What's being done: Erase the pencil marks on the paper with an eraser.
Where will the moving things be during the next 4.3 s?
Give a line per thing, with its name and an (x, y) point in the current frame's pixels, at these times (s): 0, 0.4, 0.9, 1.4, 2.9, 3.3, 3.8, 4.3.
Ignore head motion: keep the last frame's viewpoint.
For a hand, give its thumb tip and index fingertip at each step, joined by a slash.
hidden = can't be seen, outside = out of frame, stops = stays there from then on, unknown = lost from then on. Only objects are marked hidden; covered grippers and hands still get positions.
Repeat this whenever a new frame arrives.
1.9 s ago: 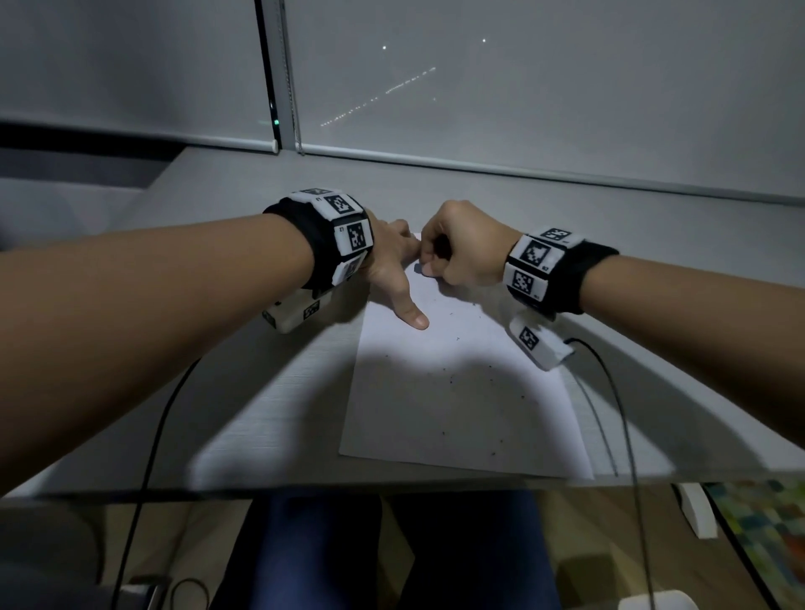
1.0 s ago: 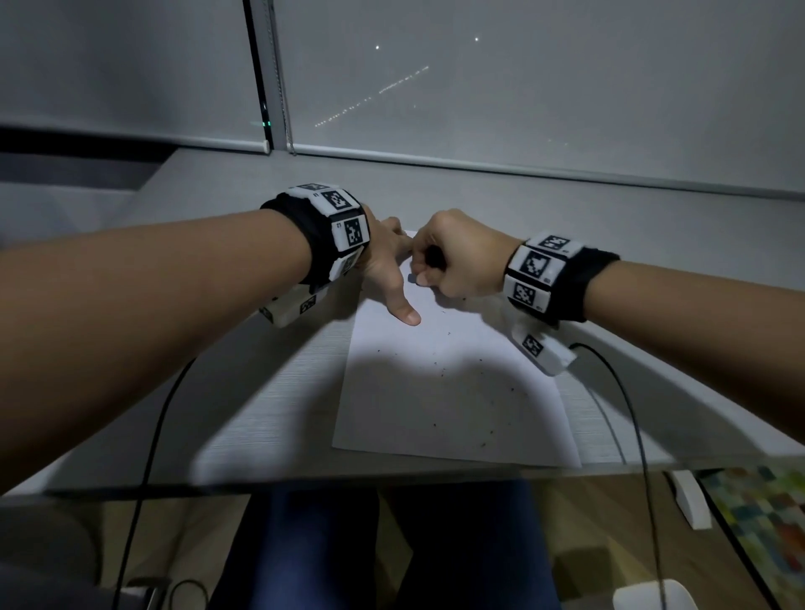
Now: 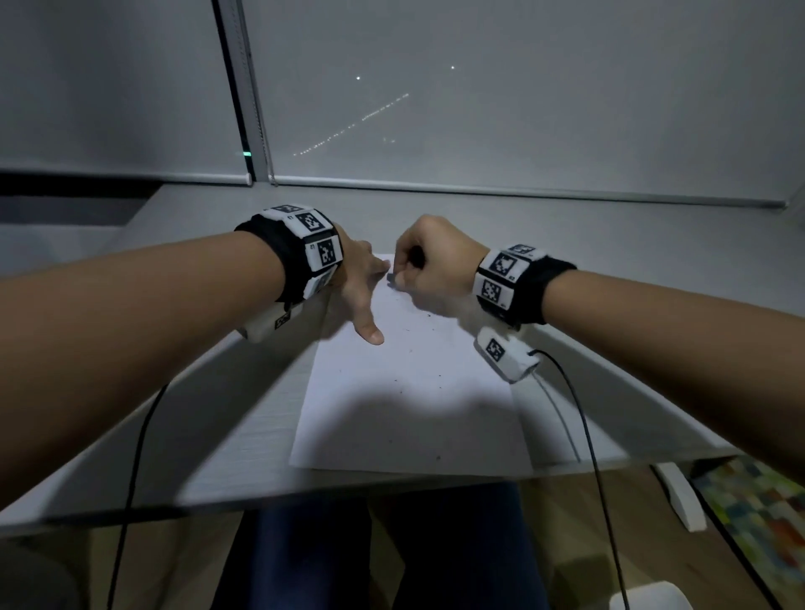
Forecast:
white sheet of paper: (410, 356) (379, 336) (383, 355) (382, 355) (382, 355) (382, 355) (355, 347) (362, 336)
small gray-blue eraser: (392, 278) (411, 283) (387, 282) (383, 280) (389, 301) (392, 302) (411, 289) (392, 308)
left hand: (389, 341)/(383, 265) (394, 321)/(402, 249) (379, 334)/(389, 275) (374, 335)/(387, 272) (373, 336)/(399, 276) (375, 333)/(395, 267) (373, 324)/(397, 287) (391, 355)/(398, 295)
right hand: (405, 276)/(408, 280) (420, 281)/(420, 284) (394, 281)/(397, 285) (394, 278)/(396, 282) (400, 298)/(404, 300) (405, 298)/(407, 301) (420, 287)/(423, 290) (403, 307)/(405, 311)

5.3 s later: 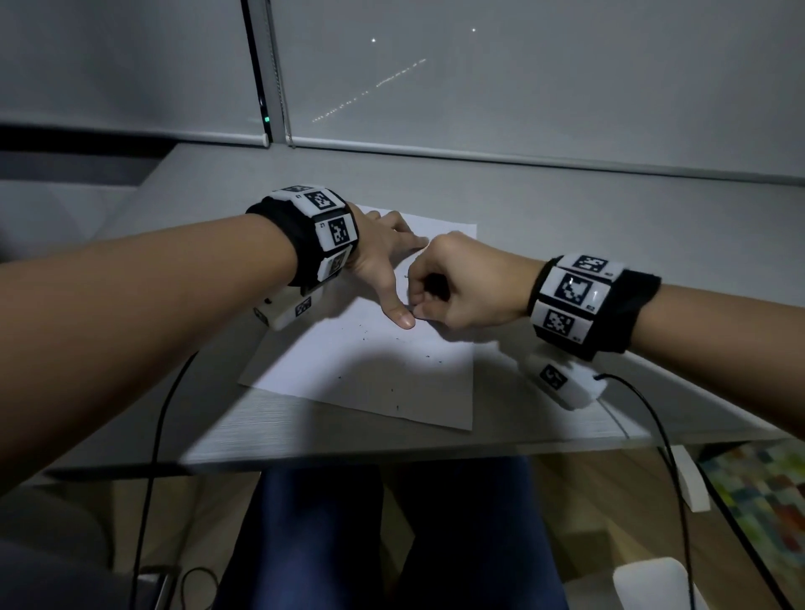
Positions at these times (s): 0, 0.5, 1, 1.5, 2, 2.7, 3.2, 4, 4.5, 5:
white sheet of paper: (384, 306) (384, 306) (367, 300) (366, 301) (366, 301) (366, 301) (366, 301) (371, 295) (373, 289) (365, 298)
small gray-blue eraser: (413, 309) (416, 307) (422, 258) (411, 273) (415, 280) (432, 279) (440, 250) (427, 275) (427, 269) (444, 270)
left hand: (413, 332)/(422, 259) (410, 328)/(421, 247) (416, 318)/(415, 251) (417, 322)/(424, 260) (415, 324)/(428, 260) (420, 326)/(437, 249) (419, 322)/(430, 239) (414, 326)/(425, 250) (422, 319)/(432, 251) (424, 304)/(423, 255)
right hand: (421, 308)/(425, 312) (424, 303)/(431, 307) (435, 261)/(438, 266) (419, 266)/(424, 269) (425, 276)/(435, 281) (438, 275)/(448, 279) (448, 252)/(456, 258) (441, 274)/(445, 280) (435, 268)/(445, 274) (459, 271)/(456, 272)

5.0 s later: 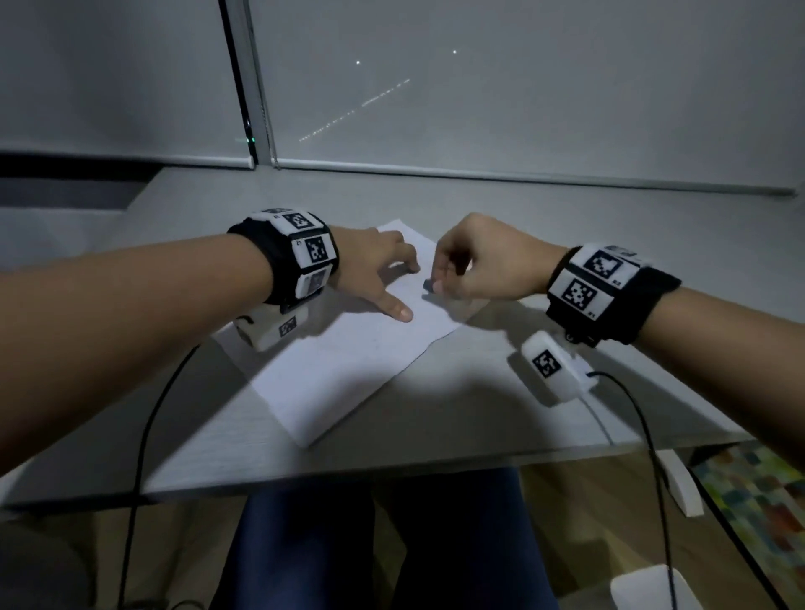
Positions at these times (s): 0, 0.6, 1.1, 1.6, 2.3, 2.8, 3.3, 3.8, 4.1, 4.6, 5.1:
white sheet of paper: (352, 314) (371, 281) (369, 282) (369, 282) (369, 282) (369, 282) (369, 282) (369, 282) (362, 290) (343, 321) (344, 322)
small gray-blue eraser: (429, 285) (419, 292) (411, 299) (411, 313) (427, 303) (434, 301) (444, 285) (447, 288) (452, 273) (446, 290) (434, 309)
left hand: (410, 319)/(408, 271) (433, 331)/(432, 283) (412, 339)/(426, 275) (409, 336)/(428, 272) (411, 343)/(440, 286) (414, 345)/(446, 279) (409, 342)/(448, 271) (409, 343)/(450, 271) (429, 339)/(448, 261) (443, 332)/(451, 279) (433, 336)/(450, 283)
right hand: (443, 286)/(440, 287) (428, 289)/(435, 289) (420, 297)/(426, 304) (420, 310)/(427, 315) (438, 299)/(442, 305) (444, 299)/(450, 303) (453, 280)/(461, 286) (456, 288)/(461, 292) (460, 273)/(466, 278) (458, 295)/(460, 299) (447, 307)/(453, 314)

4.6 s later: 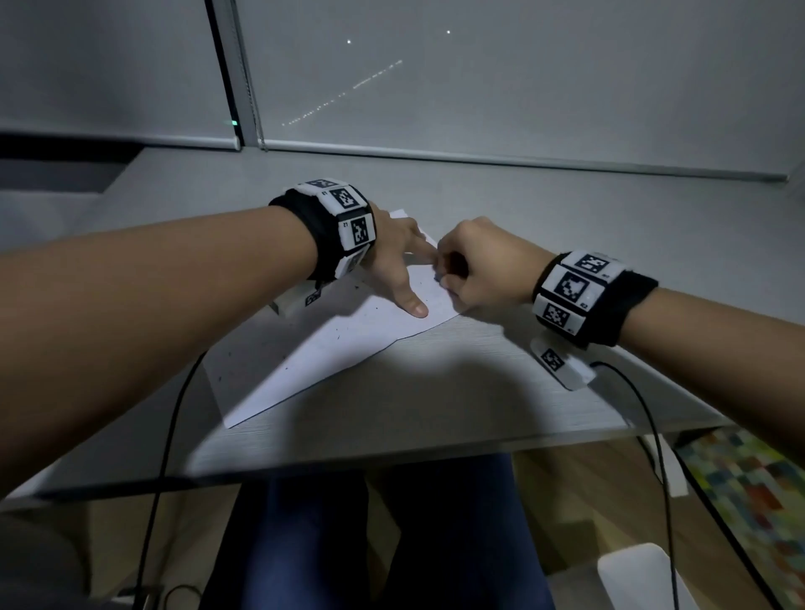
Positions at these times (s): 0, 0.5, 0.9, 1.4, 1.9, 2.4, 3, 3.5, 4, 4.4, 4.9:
small gray-blue eraser: (439, 277) (426, 296) (431, 296) (431, 263) (428, 268) (419, 274) (412, 287) (419, 291) (421, 291) (415, 302) (410, 306)
left hand: (435, 319)/(444, 265) (425, 323)/(443, 270) (427, 324)/(447, 266) (407, 333)/(394, 262) (409, 281)/(402, 257) (430, 317)/(416, 275) (425, 323)/(425, 274) (425, 328)/(430, 273) (426, 329)/(432, 271) (425, 331)/(431, 274) (422, 332)/(419, 281)
right hand: (451, 282)/(453, 286) (439, 294)/(445, 301) (443, 293)/(447, 297) (437, 265)/(445, 266) (434, 268)/(442, 268) (426, 275)/(430, 279) (420, 286)/(428, 292) (431, 291)/(436, 293) (427, 290)/(438, 291) (427, 301)/(433, 304) (424, 299)/(421, 308)

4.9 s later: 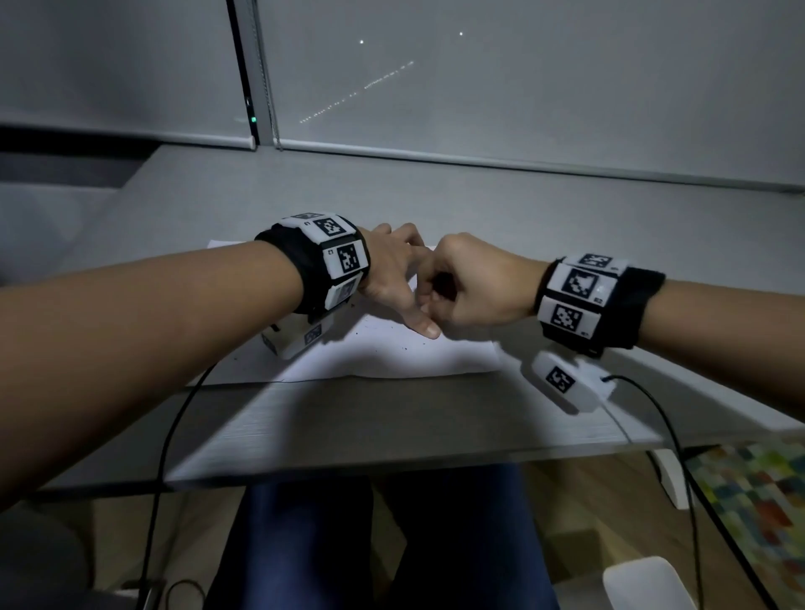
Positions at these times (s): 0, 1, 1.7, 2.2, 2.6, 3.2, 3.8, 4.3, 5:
white sheet of paper: (342, 308) (365, 296) (366, 300) (368, 300) (368, 300) (368, 300) (368, 300) (368, 300) (366, 289)
small gray-blue eraser: (424, 311) (440, 287) (394, 303) (403, 307) (405, 311) (413, 302) (419, 280) (431, 296) (441, 277)
left hand: (435, 337)/(432, 285) (411, 322)/(392, 253) (409, 341)/(402, 284) (409, 340)/(408, 269) (408, 339)/(410, 264) (410, 341)/(414, 263) (409, 338)/(422, 263) (410, 341)/(426, 262) (398, 343)/(432, 259)
right hand: (438, 304)/(435, 313) (448, 285)/(456, 286) (406, 296)/(412, 303) (413, 306)/(421, 309) (416, 308)/(422, 312) (422, 300)/(429, 301) (427, 281)/(436, 284) (439, 297)/(445, 299) (451, 276)/(456, 278)

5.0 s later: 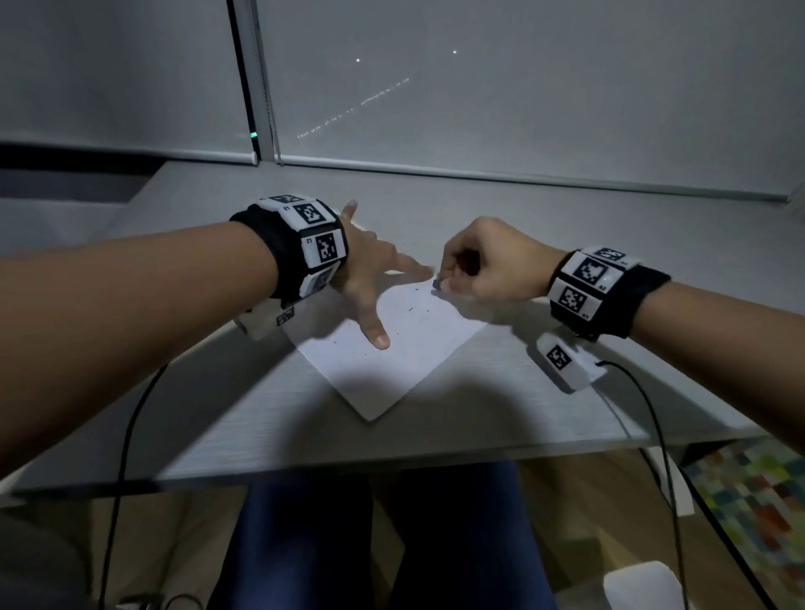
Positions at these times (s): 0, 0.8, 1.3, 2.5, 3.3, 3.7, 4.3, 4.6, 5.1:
white sheet of paper: (365, 297) (396, 295) (395, 294) (431, 343) stops
small gray-blue eraser: (436, 284) (410, 301) (412, 313) (396, 252) (391, 256) (392, 262) (390, 282) (393, 255) (392, 265)
left hand: (396, 347)/(428, 268) (407, 352)/(395, 279) (410, 350)/(394, 277) (407, 294)/(397, 249) (407, 310)/(399, 252) (410, 312)/(406, 254) (411, 313)/(411, 258) (410, 310)/(405, 245) (411, 310)/(406, 242)
right hand: (446, 283)/(451, 285) (418, 298)/(427, 303) (423, 309)/(427, 312) (403, 249)/(408, 250) (398, 254)/(405, 254) (402, 259)/(407, 264) (397, 279)/(404, 284) (399, 253)/(407, 257) (401, 262)/(405, 267)

